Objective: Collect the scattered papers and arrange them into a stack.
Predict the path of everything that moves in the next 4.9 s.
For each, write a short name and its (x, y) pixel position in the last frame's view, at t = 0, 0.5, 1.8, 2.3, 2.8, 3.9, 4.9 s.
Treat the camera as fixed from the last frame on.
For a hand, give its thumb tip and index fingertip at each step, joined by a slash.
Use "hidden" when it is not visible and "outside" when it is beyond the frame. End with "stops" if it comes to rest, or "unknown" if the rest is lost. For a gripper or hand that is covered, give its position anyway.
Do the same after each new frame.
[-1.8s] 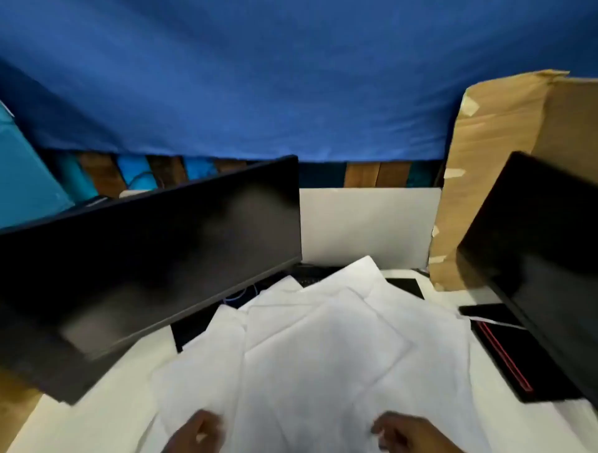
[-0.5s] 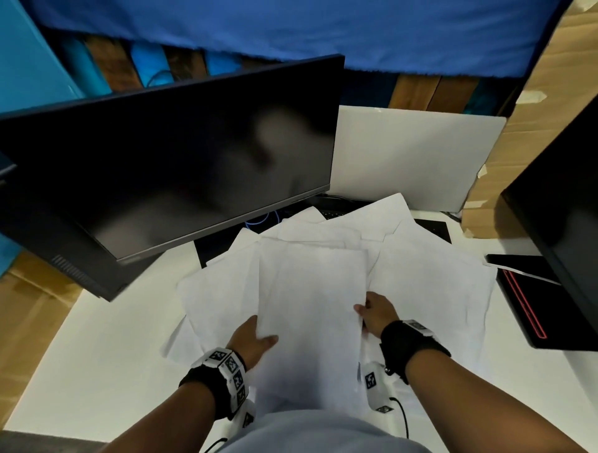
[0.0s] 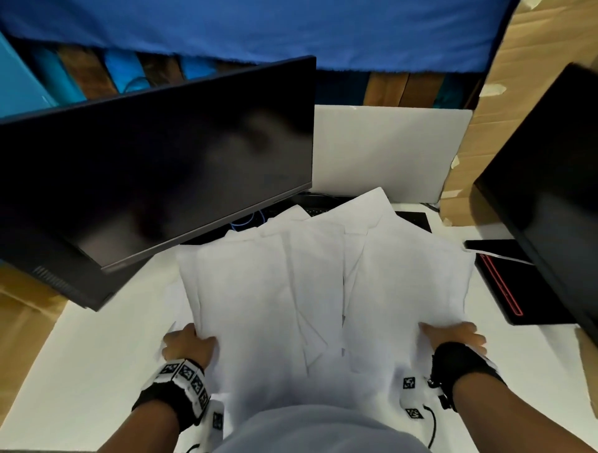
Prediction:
white paper sheets: (313, 308) (318, 311) (309, 306) (296, 309) (301, 305) (305, 317) (299, 324)
left hand: (217, 340)/(201, 339) (223, 345)/(210, 321) (242, 310)/(237, 303) (251, 312)/(245, 308) (268, 303)/(252, 281) (253, 319)/(242, 307) (273, 328)/(256, 316)
right hand: (420, 325)/(462, 335) (424, 331)/(449, 306) (376, 300)/(377, 293) (358, 300)/(352, 301) (351, 292)/(346, 299) (461, 322)/(471, 319) (353, 313)/(342, 307)

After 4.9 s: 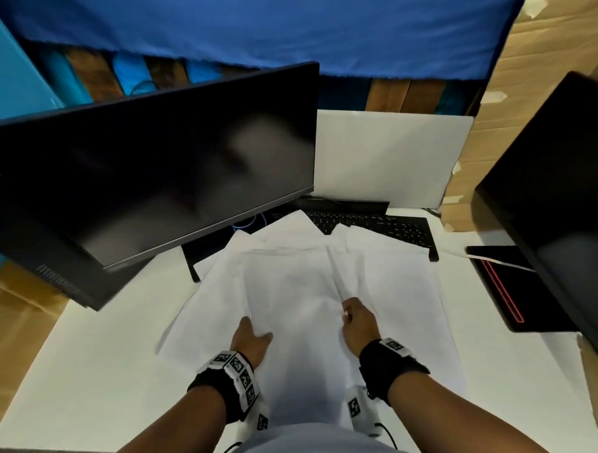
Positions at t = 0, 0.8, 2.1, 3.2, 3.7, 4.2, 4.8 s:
white paper sheets: (299, 327) (312, 325) (312, 314) (297, 320) (283, 322) (291, 316) (288, 324)
left hand: (273, 331)/(255, 318) (263, 309)/(259, 315) (295, 328)/(280, 317) (242, 332)/(233, 332) (248, 332)/(241, 331) (247, 316)/(240, 325) (248, 336)/(239, 332)
right hand: (353, 317)/(342, 311) (357, 327)/(358, 317) (350, 329)/(349, 317) (419, 314)/(422, 313) (472, 214)/(475, 210) (344, 293)/(342, 286) (385, 309)/(412, 320)

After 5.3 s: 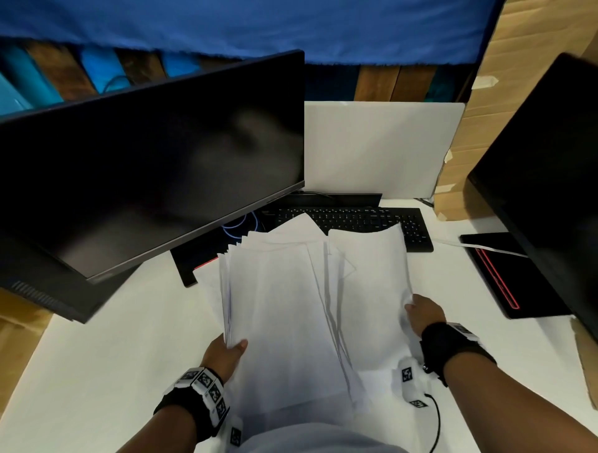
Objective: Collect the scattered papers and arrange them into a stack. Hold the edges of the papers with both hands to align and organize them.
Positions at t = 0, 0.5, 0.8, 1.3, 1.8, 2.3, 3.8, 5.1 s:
white paper sheets: (288, 322) (295, 323) (293, 323) (287, 322) (290, 322) (286, 315) (323, 334) (322, 257)
left hand: (246, 339)/(236, 337) (247, 341)/(240, 340) (248, 341)/(241, 340) (256, 326)/(247, 333) (244, 327)/(241, 331) (253, 342)/(249, 340) (276, 324)/(266, 327) (285, 282)/(272, 247)
right hand: (411, 303)/(413, 303) (356, 325)/(366, 322) (390, 305)/(393, 296) (405, 237)/(410, 229) (350, 307)/(345, 295) (350, 278)/(363, 273) (383, 300)/(379, 315) (356, 281)/(364, 241)

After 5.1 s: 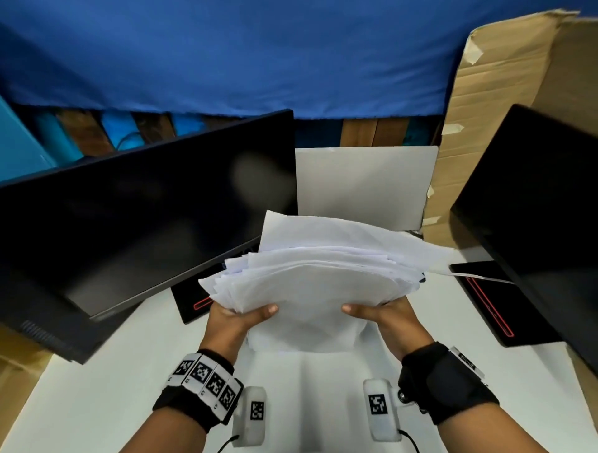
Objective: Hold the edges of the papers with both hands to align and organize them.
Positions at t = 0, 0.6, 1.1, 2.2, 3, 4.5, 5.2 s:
white paper sheets: (313, 288) (314, 286) (321, 286) (311, 302) (317, 303) (310, 297) (314, 297)
left hand: (279, 313)/(267, 280) (278, 294)/(266, 264) (287, 298)/(278, 269) (272, 277)/(263, 263) (273, 294)/(257, 268) (259, 269)/(259, 245) (262, 286)/(265, 266)
right hand: (345, 310)/(352, 272) (386, 272)/(388, 262) (392, 264)/(428, 233) (347, 278)/(356, 255) (379, 278)/(374, 257) (358, 276)/(371, 246) (361, 278)/(376, 258)

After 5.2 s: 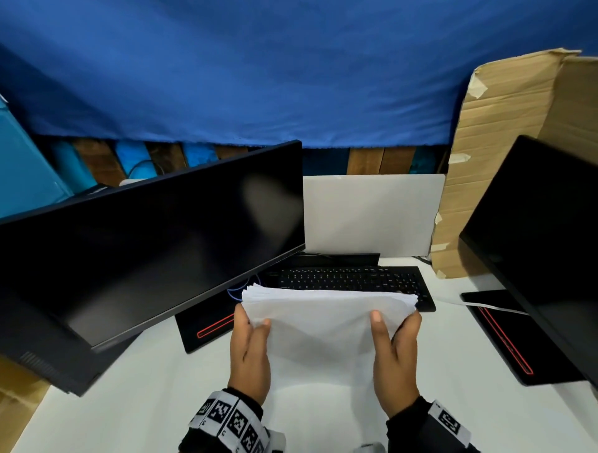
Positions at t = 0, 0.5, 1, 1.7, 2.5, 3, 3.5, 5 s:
white paper sheets: (323, 334) (317, 288) (317, 316) (284, 317) (280, 398) (305, 403) (319, 313) (316, 324)
left hand: (269, 321)/(273, 301) (269, 292)/(267, 278) (278, 313)/(274, 296) (255, 332)/(252, 318) (248, 400)/(245, 395) (268, 380)/(263, 385) (275, 330)/(275, 306) (265, 318)/(266, 297)
right hand: (372, 315)/(387, 292) (369, 293)/(373, 288) (350, 321)/(360, 298) (349, 349)/(347, 332) (447, 300)/(438, 298) (361, 387)/(362, 397) (365, 330)/(363, 306) (362, 308)/(385, 279)

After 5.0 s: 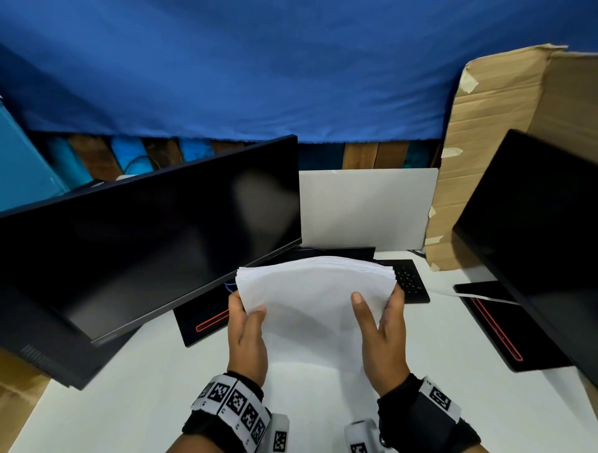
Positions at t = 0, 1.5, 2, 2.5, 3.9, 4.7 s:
white paper sheets: (313, 312) (314, 303) (312, 308) (312, 312) (310, 326) (313, 327)
left hand: (264, 308)/(264, 287) (264, 304)/(267, 281) (263, 302)/(263, 277) (261, 307)/(265, 283) (264, 331)/(268, 305) (260, 336)/(264, 304)
right hand: (358, 296)/(379, 267) (365, 291)/(364, 281) (364, 291)/(365, 278) (365, 301)/(362, 281) (358, 302)/(369, 270) (365, 311)/(388, 272)

